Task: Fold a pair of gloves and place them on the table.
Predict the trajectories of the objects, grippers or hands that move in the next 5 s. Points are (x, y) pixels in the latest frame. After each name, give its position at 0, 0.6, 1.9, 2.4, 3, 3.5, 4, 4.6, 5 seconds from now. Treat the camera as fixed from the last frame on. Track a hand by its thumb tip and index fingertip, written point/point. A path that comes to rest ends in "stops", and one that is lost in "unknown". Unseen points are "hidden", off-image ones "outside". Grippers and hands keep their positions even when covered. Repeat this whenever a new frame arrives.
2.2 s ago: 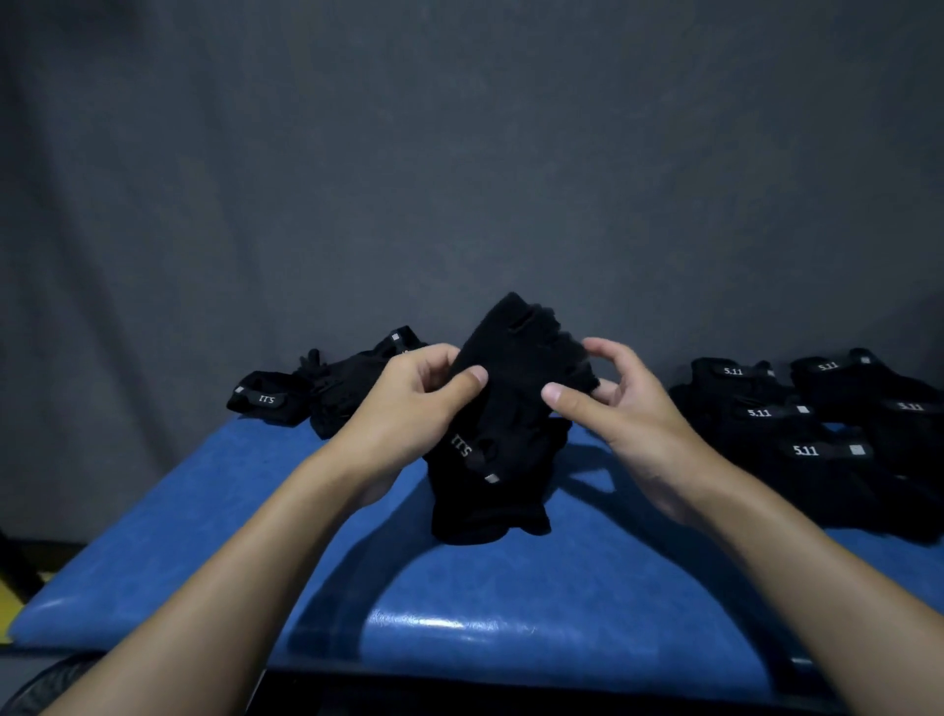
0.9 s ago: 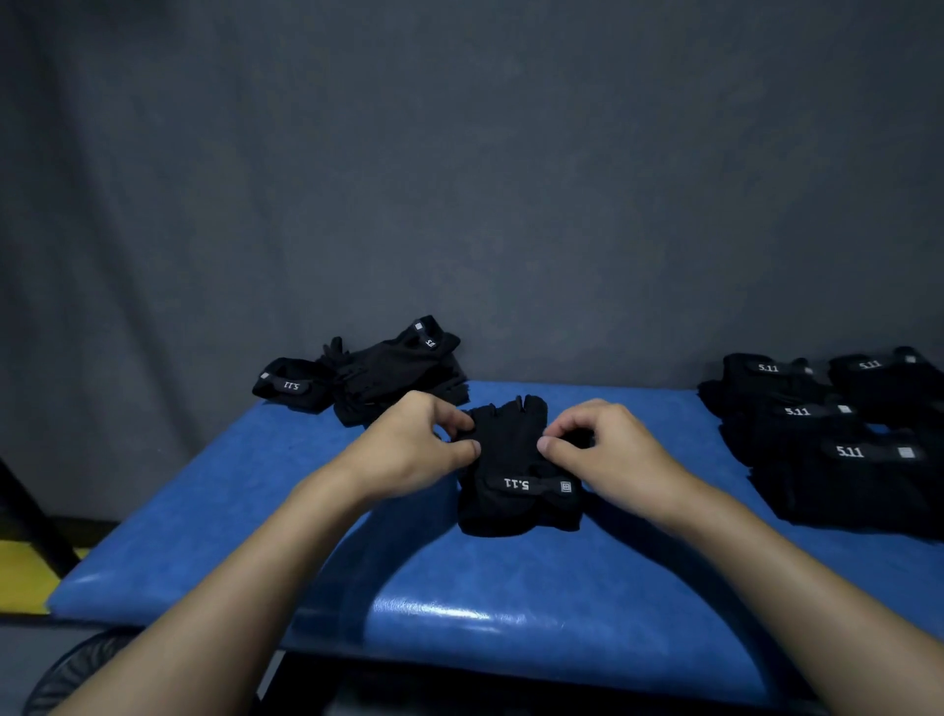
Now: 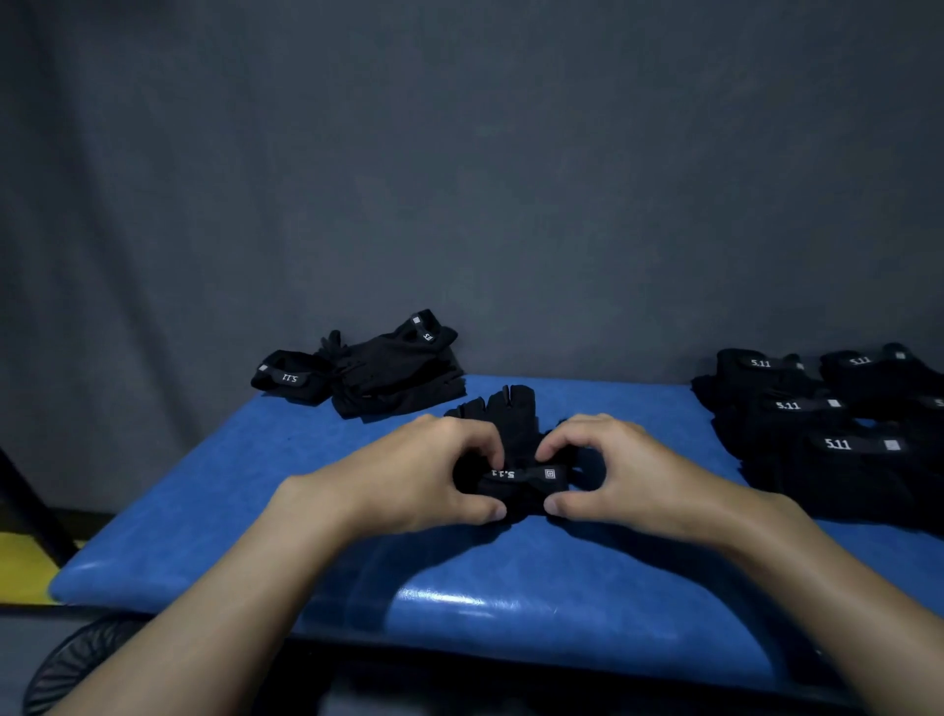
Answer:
black fingerless 5.11 glove: (509, 446) (508, 448) (507, 449) (498, 448) (508, 449) (502, 452) (499, 435) (499, 434) (561, 461)
black fingerless 5.11 glove: (519, 499) (523, 505) (504, 503) (499, 503) (510, 474) (502, 477) (497, 464) (497, 461) (561, 489)
left hand: (508, 506)/(501, 471) (502, 484)/(487, 481) (492, 436)/(496, 413) (461, 508)/(496, 459) (469, 443)/(472, 451) (490, 455)/(492, 418) (480, 415)/(465, 401) (476, 448)/(468, 403) (536, 492)/(535, 439)
right hand: (539, 501)/(534, 461) (558, 466)/(559, 469) (538, 452)/(528, 438) (546, 505)/(523, 478) (523, 513)/(513, 417) (528, 449)/(523, 445) (518, 444)/(532, 386) (516, 447)/(539, 378) (575, 484)/(576, 396)

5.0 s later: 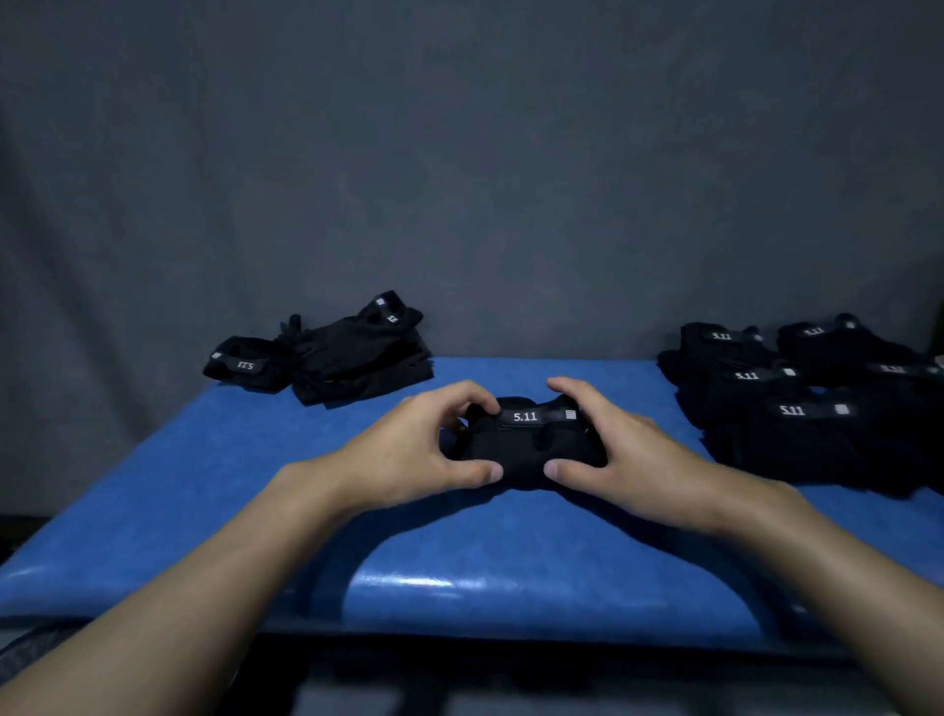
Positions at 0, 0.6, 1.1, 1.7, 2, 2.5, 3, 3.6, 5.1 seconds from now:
black fingerless 5.11 glove: (527, 437) (795, 512) (849, 516) (860, 504) (834, 498) (866, 493) stops
black fingerless 5.11 glove: (525, 465) (815, 548) (880, 551) (892, 545) (854, 544) hidden hidden hidden hidden
black fingerless 5.11 glove: (361, 337) (361, 337) (361, 337) (361, 337) (361, 337) (361, 337) (361, 337) (380, 320) (527, 435)
left hand: (503, 470)/(501, 417) (789, 571)/(763, 484) (869, 578)/(813, 490) (865, 543)/(826, 460) (799, 501)/(768, 443) (487, 388)/(466, 357) (364, 376)/(356, 349) (343, 343)/(349, 320) (466, 357)/(479, 361)
right hand: (541, 460)/(542, 372) (850, 564)/(836, 435) (921, 572)/(882, 443) (925, 557)/(903, 417) (854, 516)/(835, 389) (511, 413)/(503, 369) (391, 361)/(391, 324) (404, 306)/(401, 294) (583, 397)/(553, 402)

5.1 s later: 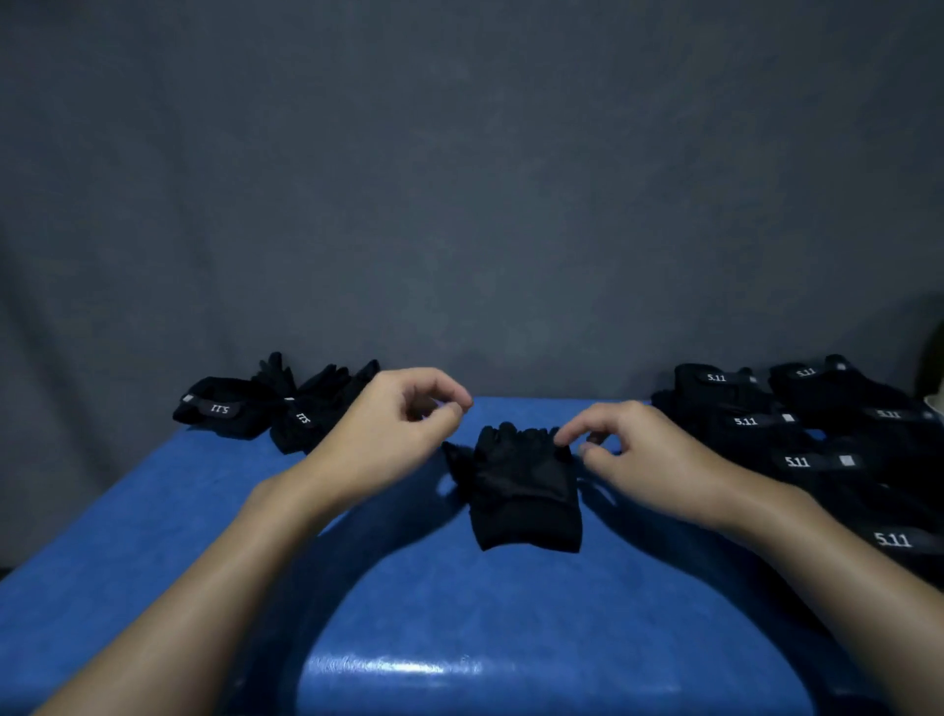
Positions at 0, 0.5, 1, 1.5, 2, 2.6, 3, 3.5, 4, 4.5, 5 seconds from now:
black fingerless 5.11 glove: (522, 487) (523, 485) (518, 483) (496, 482) stops
black fingerless 5.11 glove: (314, 415) (314, 415) (314, 415) (314, 415) (314, 415) (327, 411) (332, 414) (328, 421) (378, 460) (380, 461) (377, 420)
left hand: (458, 406)/(472, 411) (512, 506)/(500, 444) (509, 486)/(498, 444) (395, 451)/(377, 437) (344, 438)/(333, 408) (333, 428)/(306, 426) (328, 420)/(321, 408) (356, 387)/(374, 377) (378, 431)/(385, 410) (394, 462)/(401, 427) (402, 414)/(418, 361)
right hand: (580, 447)/(550, 452) (526, 517)/(529, 438) (523, 502)/(520, 433) (498, 516)/(495, 441) (497, 516)/(492, 444) (494, 515)/(489, 443) (494, 515)/(490, 442) (494, 515)/(487, 443) (493, 516)/(487, 444) (508, 514)/(492, 445) (480, 452)/(482, 398)

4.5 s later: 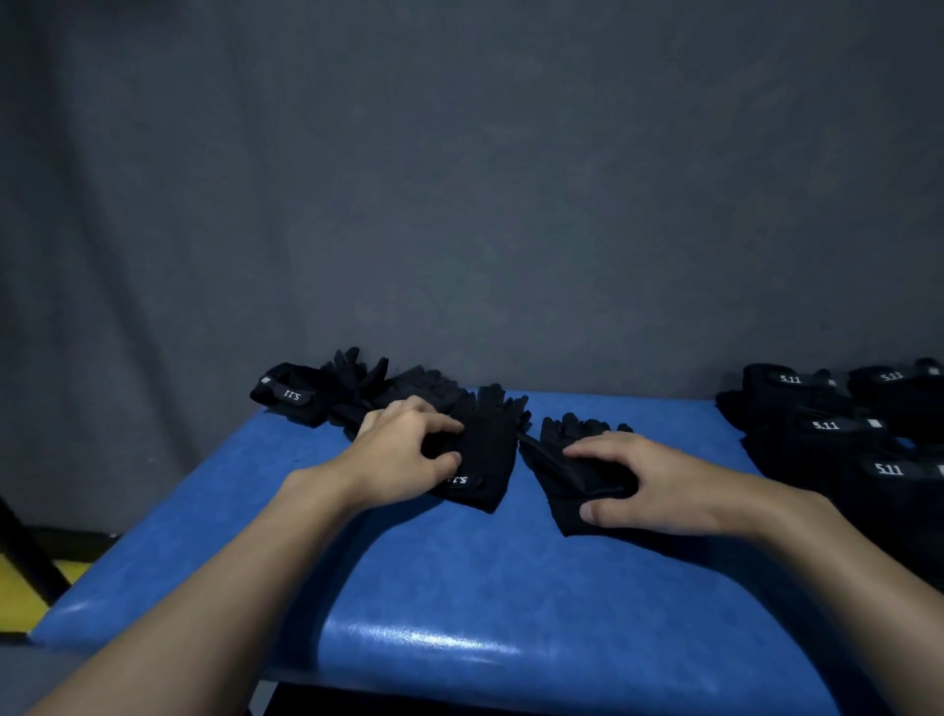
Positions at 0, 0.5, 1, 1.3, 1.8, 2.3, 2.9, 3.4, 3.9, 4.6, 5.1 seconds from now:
black fingerless 5.11 glove: (575, 474) (575, 474) (575, 474) (575, 474) (575, 474) (575, 474) (575, 474) (575, 474) (628, 519) (634, 503) (611, 485)
black fingerless 5.11 glove: (478, 446) (498, 404) (569, 376) (616, 393) (602, 451) (605, 458) (608, 464) (605, 462) (614, 463) (631, 472) (609, 453)
left hand: (459, 451)/(464, 418) (473, 404)/(488, 353) (524, 388)/(542, 347) (548, 386)/(560, 365) (523, 420)/(533, 423) (556, 437)/(551, 413) (579, 482)/(584, 438) (591, 489)/(580, 433) (596, 524)/(596, 451) (587, 462)/(573, 475) (573, 428)/(561, 431)
right hand: (576, 507)/(556, 439) (552, 444)/(553, 391) (586, 394)/(586, 369) (617, 422)/(622, 374) (601, 468)/(605, 422) (614, 451)/(616, 428) (613, 492)/(605, 456) (604, 494)/(599, 443) (655, 539)/(601, 485) (651, 450)/(624, 418) (625, 446)/(634, 391)

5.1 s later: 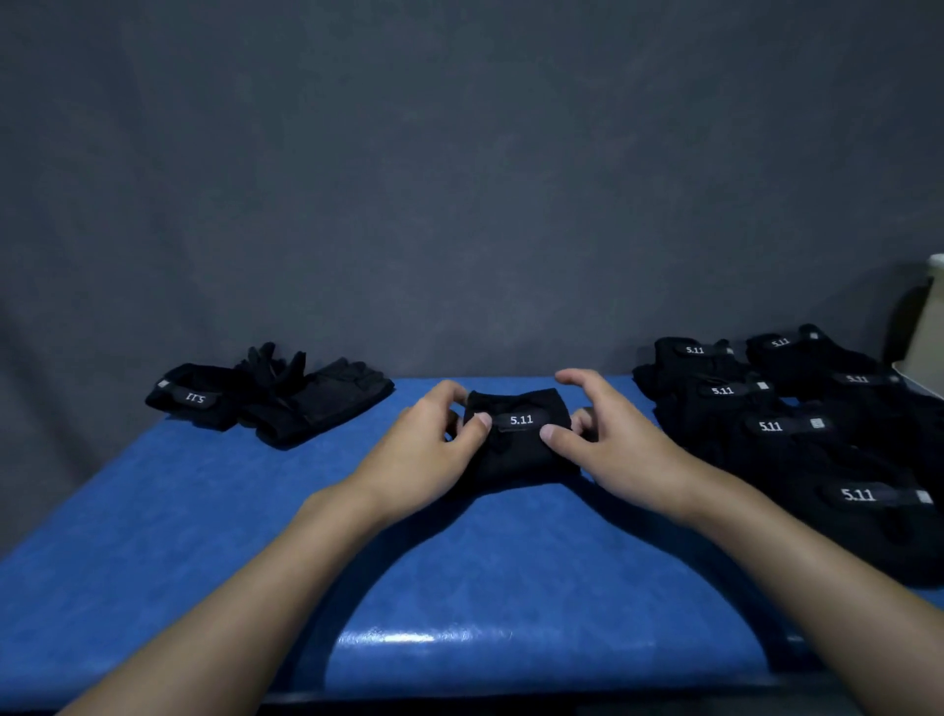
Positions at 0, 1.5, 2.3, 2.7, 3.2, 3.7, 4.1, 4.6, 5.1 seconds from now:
black fingerless 5.11 glove: (519, 464) (577, 377) (556, 383) stops
black fingerless 5.11 glove: (518, 433) (576, 357) (554, 363) stops
black fingerless 5.11 glove: (320, 402) (320, 402) (320, 402) (302, 396) (332, 449) (331, 452) (358, 465) (347, 470) (347, 470)
left hand: (488, 410)/(479, 414) (571, 387)/(558, 336) (346, 417)/(347, 385) (284, 437)/(292, 431) (333, 420)/(342, 417) (347, 481)/(345, 443) (359, 440)/(354, 426) (270, 435)/(243, 453) (271, 425)/(269, 397)
right hand: (539, 424)/(548, 370) (564, 471)/(615, 413) (419, 451)/(424, 409) (380, 454)/(386, 415) (391, 430)/(383, 409) (382, 448)/(410, 467) (407, 450)/(426, 445) (405, 443)/(416, 447) (405, 447)/(416, 449)

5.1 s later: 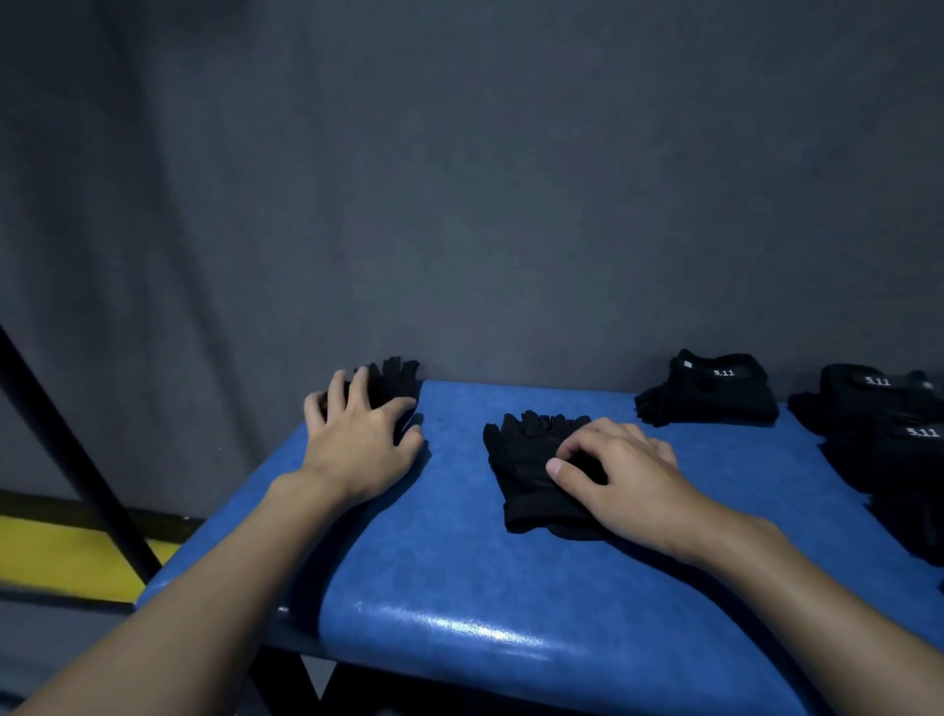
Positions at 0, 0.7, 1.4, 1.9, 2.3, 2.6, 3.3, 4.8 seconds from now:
black fingerless 5.11 glove: (538, 472) (538, 472) (538, 472) (538, 472) (538, 472) (538, 472) (538, 472) (573, 507)
black fingerless 5.11 glove: (378, 387) (406, 412) (423, 348) (546, 333) (565, 341) (570, 350) (554, 424) (554, 447)
left hand: (418, 422)/(414, 396) (401, 408)/(401, 389) (435, 387)/(422, 339) (546, 386)/(540, 315) (554, 387)/(556, 318) (542, 376)/(555, 337) (525, 420)/(530, 373) (534, 500)/(551, 441)
right hand: (548, 456)/(555, 459) (548, 457)/(553, 460) (544, 441)/(545, 432) (569, 374)/(580, 338) (585, 380)/(580, 346) (600, 372)/(600, 338) (576, 438)/(583, 383) (582, 495)/(558, 456)

